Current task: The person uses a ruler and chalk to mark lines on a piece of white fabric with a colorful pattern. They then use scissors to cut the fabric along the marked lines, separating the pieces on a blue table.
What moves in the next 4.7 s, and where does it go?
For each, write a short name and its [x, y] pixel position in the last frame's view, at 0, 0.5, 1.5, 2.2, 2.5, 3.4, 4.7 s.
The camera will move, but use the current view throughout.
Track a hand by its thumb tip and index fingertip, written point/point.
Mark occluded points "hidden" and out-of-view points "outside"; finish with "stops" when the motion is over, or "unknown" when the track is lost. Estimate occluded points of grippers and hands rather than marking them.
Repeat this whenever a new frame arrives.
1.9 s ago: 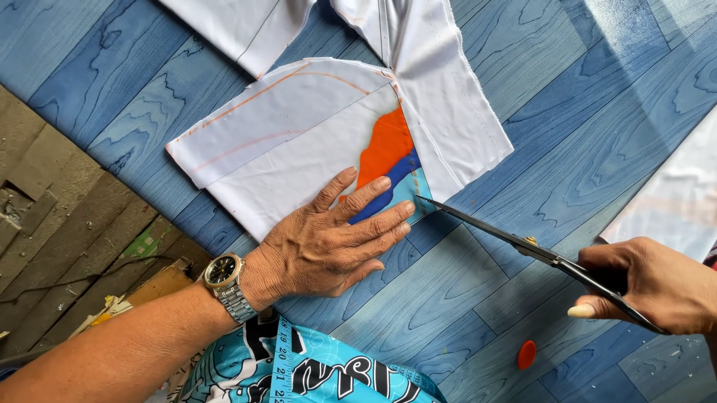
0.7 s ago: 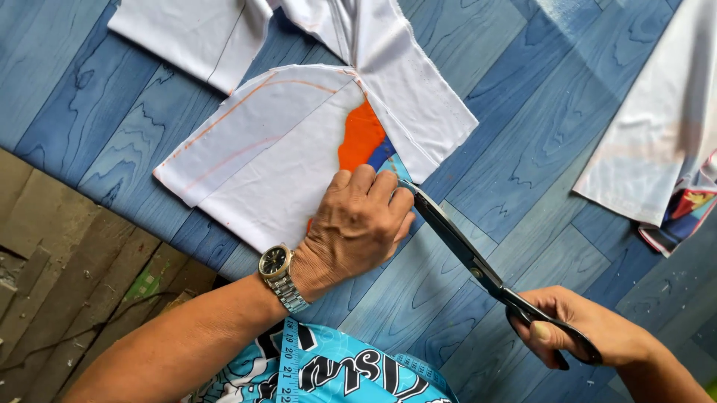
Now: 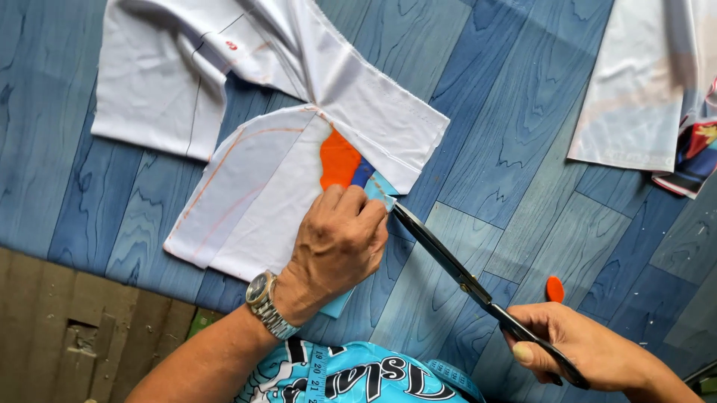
black tailor's scissors: [470, 285] [442, 266] [454, 280] [438, 262] [429, 258] [426, 255] [412, 230]
white sleeve piece with orange and blue pattern: [289, 207] [286, 200] [286, 203] [283, 202] [283, 201] [307, 206] [307, 206]
left hand: [367, 212]/[366, 227] [366, 209]/[368, 220] [366, 204]/[370, 212] [358, 202]/[373, 204] [367, 202]/[371, 202] [328, 197]/[307, 154] [322, 192]/[303, 150]
right hand: [510, 346]/[527, 354] [466, 334]/[482, 342] [507, 338]/[502, 368] [453, 338]/[482, 339] [436, 328]/[479, 332] [450, 331]/[477, 333] [427, 303]/[468, 306]

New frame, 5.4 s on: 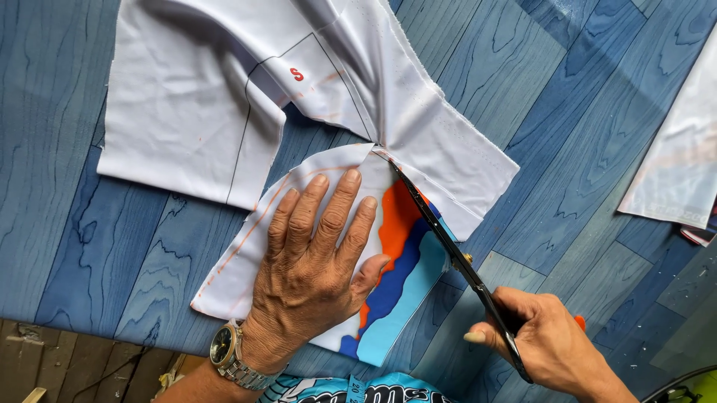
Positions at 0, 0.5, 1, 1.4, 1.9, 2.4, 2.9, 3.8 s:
black tailor's scissors: [460, 261] [456, 247] [486, 253] [563, 234] [568, 198] [546, 200] [546, 200] [553, 163]
white sleeve piece with orange and blue pattern: [370, 252] [370, 252] [370, 252] [370, 252] [370, 252] [337, 252] [325, 269] [320, 312]
large white fabric remnant: [314, 73] [314, 73] [314, 73] [302, 83] [243, 22] outside [63, 5] [63, 5]
curved white fabric strip with orange lines: [255, 229] [255, 229] [242, 230] [240, 253] [149, 128] stops
left hand: [390, 252]/[369, 203] [390, 253]/[370, 201] [340, 238]/[347, 197] [256, 190]/[264, 167] [350, 156]/[371, 112] [178, 78]/[195, 17] [203, 261]/[239, 242] outside/[390, 321]
right hand: [464, 329]/[516, 332] [462, 321]/[514, 319] [519, 315]/[527, 309] [556, 279]/[580, 293] [530, 260]/[576, 224] [414, 268]/[422, 258] [374, 292]/[393, 278] [539, 235]/[568, 210]

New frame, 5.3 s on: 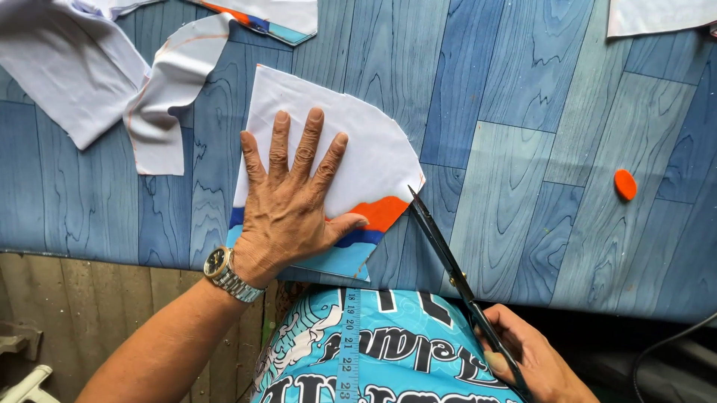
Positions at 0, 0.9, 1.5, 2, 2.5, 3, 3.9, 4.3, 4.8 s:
black tailor's scissors: [457, 278] [448, 270] [443, 252] [445, 241] [449, 226] [454, 211] [444, 177] [437, 169] [433, 159]
right hand: [482, 351]/[475, 338] [450, 337]/[466, 338] [446, 317]/[473, 327] [452, 310]/[481, 312] [464, 297]/[493, 294] [472, 275]/[507, 275] [469, 242]/[510, 235] [462, 234]/[511, 224] [458, 223]/[503, 216]

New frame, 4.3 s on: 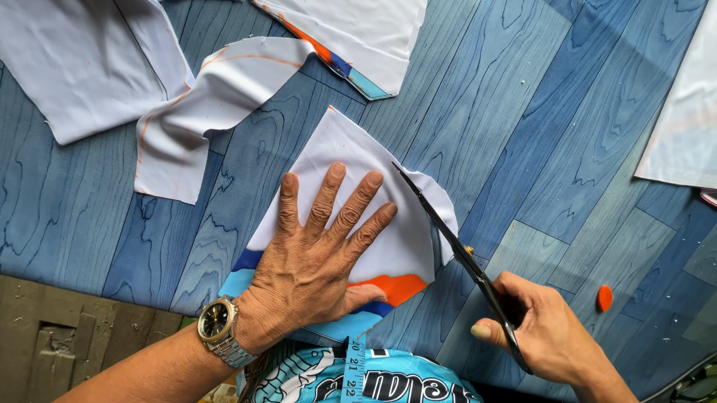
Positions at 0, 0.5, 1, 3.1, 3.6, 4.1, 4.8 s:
black tailor's scissors: [463, 254] [461, 243] [467, 236] [617, 198] stops
curved white fabric strip with orange lines: [202, 109] [202, 109] [202, 109] hidden hidden [190, 47] [465, 278]
small white fabric trimming: [441, 207] [441, 207] [441, 207] outside hidden hidden hidden
right hand: [469, 323]/[514, 321] [468, 310]/[509, 312] [479, 302]/[509, 298] outside outside outside [465, 356]/[459, 352]

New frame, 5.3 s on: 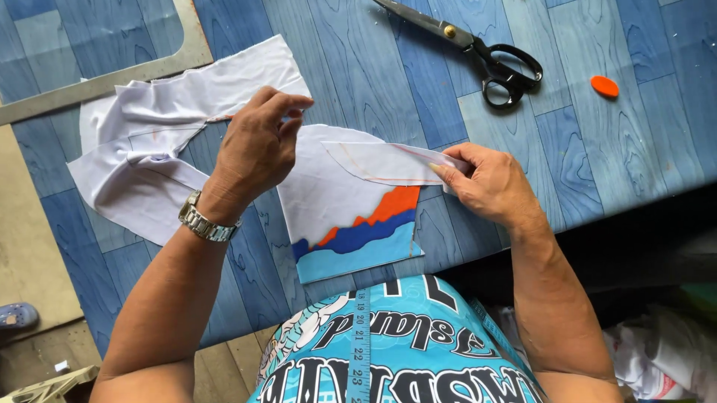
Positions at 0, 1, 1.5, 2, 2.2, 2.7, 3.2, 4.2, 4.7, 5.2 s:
curved white fabric strip with orange lines: [387, 163] [380, 188] [371, 181] [358, 174] [362, 176] [368, 176] [369, 176] [368, 192] [383, 196] [348, 177]
left hand: [301, 121]/[315, 104] [332, 167]/[329, 154] [317, 155]/[316, 153] [286, 103]/[290, 101] [326, 138]/[315, 129] [333, 150]/[331, 146] [330, 150]/[333, 146] [357, 156]/[366, 147] [389, 186]/[408, 146] [369, 164]/[384, 122]
right hand: [439, 167]/[441, 161] [449, 214]/[438, 209] [439, 207]/[427, 200] [427, 201]/[417, 190] [428, 200]/[418, 188] [425, 200]/[418, 182] [423, 182]/[429, 186] [386, 229]/[382, 213] [389, 191]/[389, 190] [368, 154]/[372, 148]

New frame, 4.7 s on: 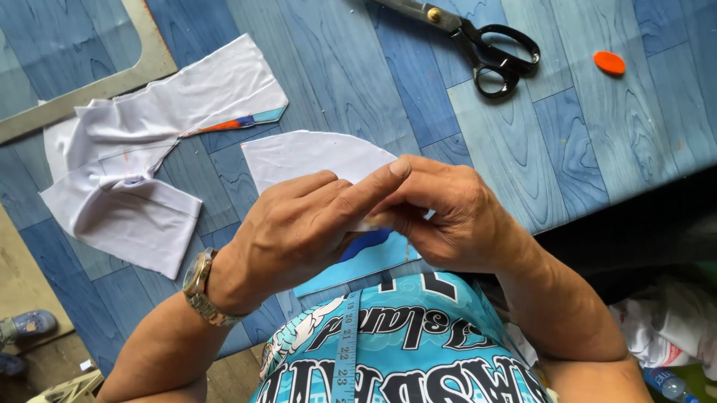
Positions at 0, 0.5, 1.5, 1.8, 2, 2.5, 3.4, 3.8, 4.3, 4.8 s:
curved white fabric strip with orange lines: [367, 223] [331, 197] [284, 163] [280, 156] [283, 153] [287, 148] [303, 145] [310, 148] [323, 152] [342, 159]
left hand: [375, 208]/[391, 168] [347, 198]/[356, 158] [245, 181]/[236, 163] [246, 167]/[233, 152] [250, 165]/[250, 163] [254, 161]/[255, 159] [262, 159]/[279, 143] [268, 161]/[288, 137] [289, 158]/[293, 141] [303, 140]/[290, 155]
right hand: [373, 218]/[374, 215] [347, 179]/[351, 172] [317, 174]/[319, 172] [314, 161]/[310, 153] [324, 151]/[313, 150] [333, 134]/[324, 144] [345, 142]/[332, 144] [353, 149]/[338, 145] [365, 164]/[346, 150] [383, 192]/[374, 184]

